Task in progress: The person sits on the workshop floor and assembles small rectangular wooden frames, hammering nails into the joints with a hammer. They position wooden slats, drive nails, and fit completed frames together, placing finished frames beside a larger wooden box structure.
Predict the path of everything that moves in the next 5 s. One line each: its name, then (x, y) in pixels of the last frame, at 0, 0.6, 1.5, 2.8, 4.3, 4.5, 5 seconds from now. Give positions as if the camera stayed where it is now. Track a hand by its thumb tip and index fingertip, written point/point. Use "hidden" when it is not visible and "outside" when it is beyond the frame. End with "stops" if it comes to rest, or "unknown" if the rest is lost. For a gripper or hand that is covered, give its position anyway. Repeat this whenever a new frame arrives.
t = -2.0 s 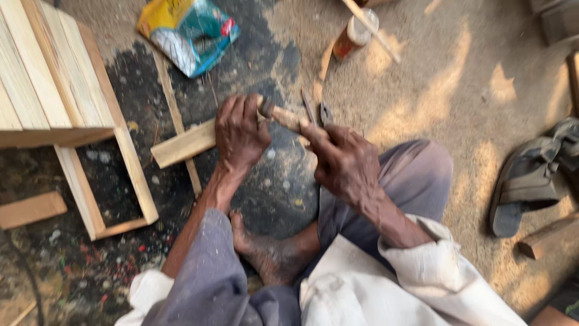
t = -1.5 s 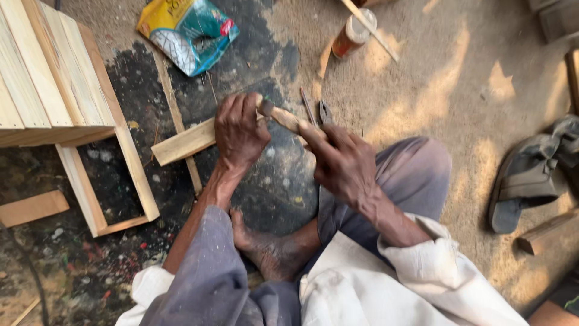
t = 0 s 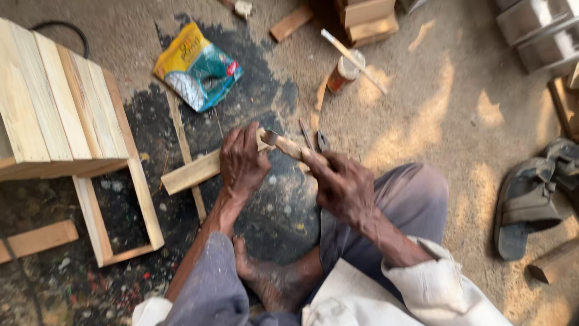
wooden-handled hammer: (291, 149) (301, 148) (288, 145) (284, 154) (294, 162) stops
small rectangular wooden frame: (214, 165) (215, 163) (213, 164) (208, 158) (221, 181) stops
left hand: (263, 144)/(254, 120) (259, 146)/(253, 119) (264, 146)/(254, 118) (172, 163)/(176, 154) (211, 123)/(210, 106) (211, 121)/(210, 104) (206, 121)/(209, 102)
right hand: (315, 173)/(305, 154) (310, 171)/(306, 152) (310, 174)/(298, 152) (276, 164)/(290, 140) (292, 177)/(297, 157) stops

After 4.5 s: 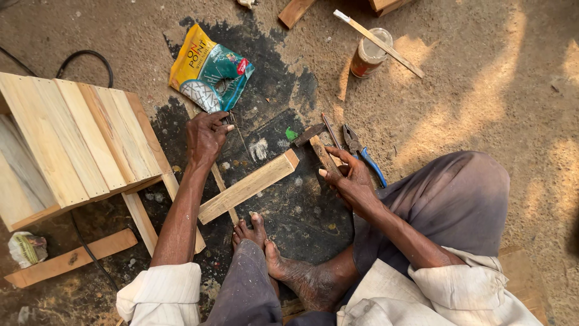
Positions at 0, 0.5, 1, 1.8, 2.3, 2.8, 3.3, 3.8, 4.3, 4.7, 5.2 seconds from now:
wooden-handled hammer: (322, 155) (320, 152) (322, 154) (339, 154) (318, 163) (312, 164) (309, 157) (314, 168) (313, 162) (312, 165) (320, 162)
left hand: (233, 122)/(230, 105) (230, 122)/(229, 103) (218, 117)/(225, 107) (282, 149)/(275, 139) (282, 146)/(272, 136) (283, 149)/(272, 136) (283, 148)/(276, 139) (300, 157)/(284, 140) (302, 158)/(285, 143) stops
right hand: (320, 175)/(327, 149) (320, 172)/(326, 147) (319, 171)/(326, 146) (350, 178)/(366, 144) (341, 188)/(334, 166) (341, 190)/(328, 168) (341, 189)/(328, 164) (340, 190)/(328, 171) (340, 187)/(326, 170) stops

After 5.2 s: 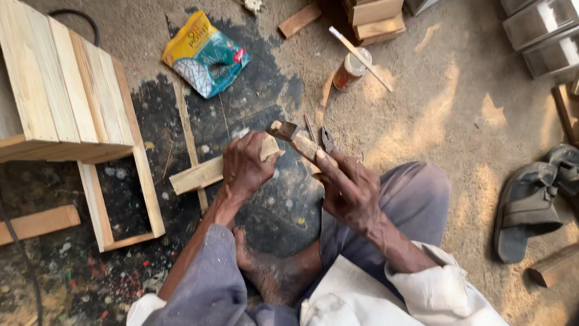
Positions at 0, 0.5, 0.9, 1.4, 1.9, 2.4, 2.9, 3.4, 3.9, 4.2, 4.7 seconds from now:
wooden-handled hammer: (306, 147) (299, 146) (293, 148) (294, 148) (317, 143) (306, 156) (306, 160) stops
small rectangular wooden frame: (220, 168) (219, 168) (218, 170) (219, 169) (218, 167) (225, 164) (224, 160) (235, 163) (231, 150) (231, 147) (230, 163)
left hand: (277, 154)/(267, 141) (275, 154)/(260, 116) (275, 155)/(260, 118) (277, 152)/(260, 116) (269, 161)/(256, 122) (199, 191)/(178, 179) (170, 176)/(190, 178) (206, 197)/(185, 177) (200, 178)/(197, 174) (198, 173)/(200, 171) (190, 181)/(186, 173)
right hand: (315, 173)/(312, 152) (312, 176)/(308, 154) (314, 174)/(306, 152) (314, 172)/(304, 154) (320, 174)/(323, 147) (305, 175)/(307, 152) (265, 150)/(265, 126) (277, 171)/(276, 142) (278, 131)/(272, 123) (275, 120)/(270, 117) (278, 131)/(278, 134)

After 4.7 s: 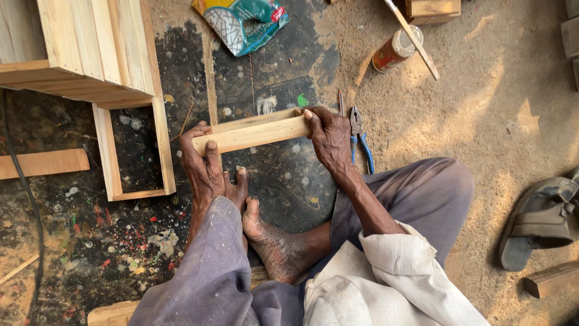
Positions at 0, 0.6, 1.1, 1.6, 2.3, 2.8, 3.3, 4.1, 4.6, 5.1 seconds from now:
wooden-handled hammer: (338, 144) (338, 144) (338, 144) (338, 144) (338, 144) (338, 144) (350, 146) (367, 149) (350, 147) (327, 94)
small rectangular wooden frame: (252, 131) (254, 145) (254, 148) (253, 147) (251, 129) (257, 135) (266, 118) (267, 117) (263, 122) (264, 122)
left hand: (210, 143)/(205, 135) (218, 113)/(218, 137) (205, 117)/(205, 146) (202, 121)/(203, 151) (206, 121)/(208, 135) (212, 138)/(200, 128) (256, 148)/(217, 115) (270, 150)/(244, 119) (283, 152)/(291, 138) (280, 152)/(289, 142)
right hand: (307, 105)/(304, 109) (277, 89)/(279, 108) (273, 89)/(277, 110) (272, 90)/(282, 115) (288, 97)/(283, 97) (303, 137)/(309, 113) (316, 139)/(320, 99) (356, 173)/(367, 142) (336, 168)/(352, 141) (333, 116)/(331, 88)

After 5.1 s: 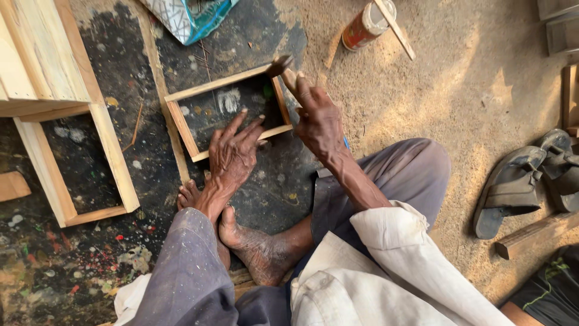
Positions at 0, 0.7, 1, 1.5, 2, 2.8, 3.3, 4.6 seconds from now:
wooden-handled hammer: (292, 83) (276, 85) (212, 93) (196, 103) (189, 101) (218, 156) (246, 150) (271, 170)
small rectangular wooden frame: (230, 111) (237, 115) (242, 113) (243, 110) (244, 108) (243, 108) (242, 107) (227, 95)
left hand: (251, 143)/(259, 131) (271, 144)/(271, 121) (263, 126)/(245, 99) (271, 134)/(249, 104) (268, 120)/(252, 97) (195, 117)/(176, 81) (195, 113)/(167, 83) (204, 112)/(194, 88)
right hand: (303, 101)/(298, 71) (291, 113)/(282, 78) (248, 118)/(222, 86) (210, 111)/(181, 83) (212, 107)/(174, 77) (250, 174)/(218, 150) (261, 171)/(250, 145) (271, 184)/(269, 156)

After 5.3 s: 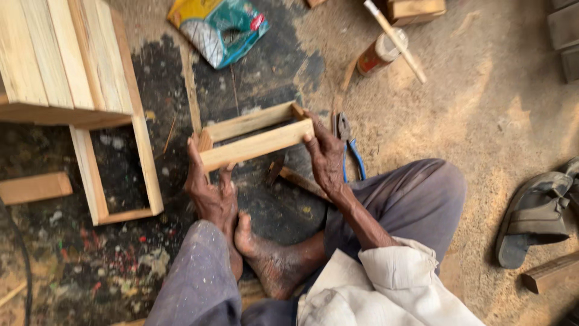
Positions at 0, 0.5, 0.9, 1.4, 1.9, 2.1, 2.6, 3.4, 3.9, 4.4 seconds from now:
wooden-handled hammer: (299, 180) (299, 180) (299, 180) (299, 180) (299, 180) (299, 180) (289, 180) stops
small rectangular wooden frame: (255, 137) (254, 137) (254, 137) (257, 138) (252, 122) stops
left hand: (230, 160)/(187, 137) (230, 163)/(196, 137) (230, 161)/(198, 136) (231, 154)/(205, 132) (211, 142)/(201, 125) (178, 134)/(191, 115) (184, 86)/(190, 78) (182, 118)/(171, 93) (176, 99)/(175, 93) (248, 115)/(252, 110)
right hand: (301, 129)/(307, 106) (306, 131)/(311, 109) (306, 129)/(311, 108) (309, 128)/(311, 107) (314, 136)/(321, 109) (306, 175)/(304, 149) (295, 174)/(289, 159) (290, 174)/(286, 157) (292, 174)/(286, 158) (298, 191)/(285, 164)

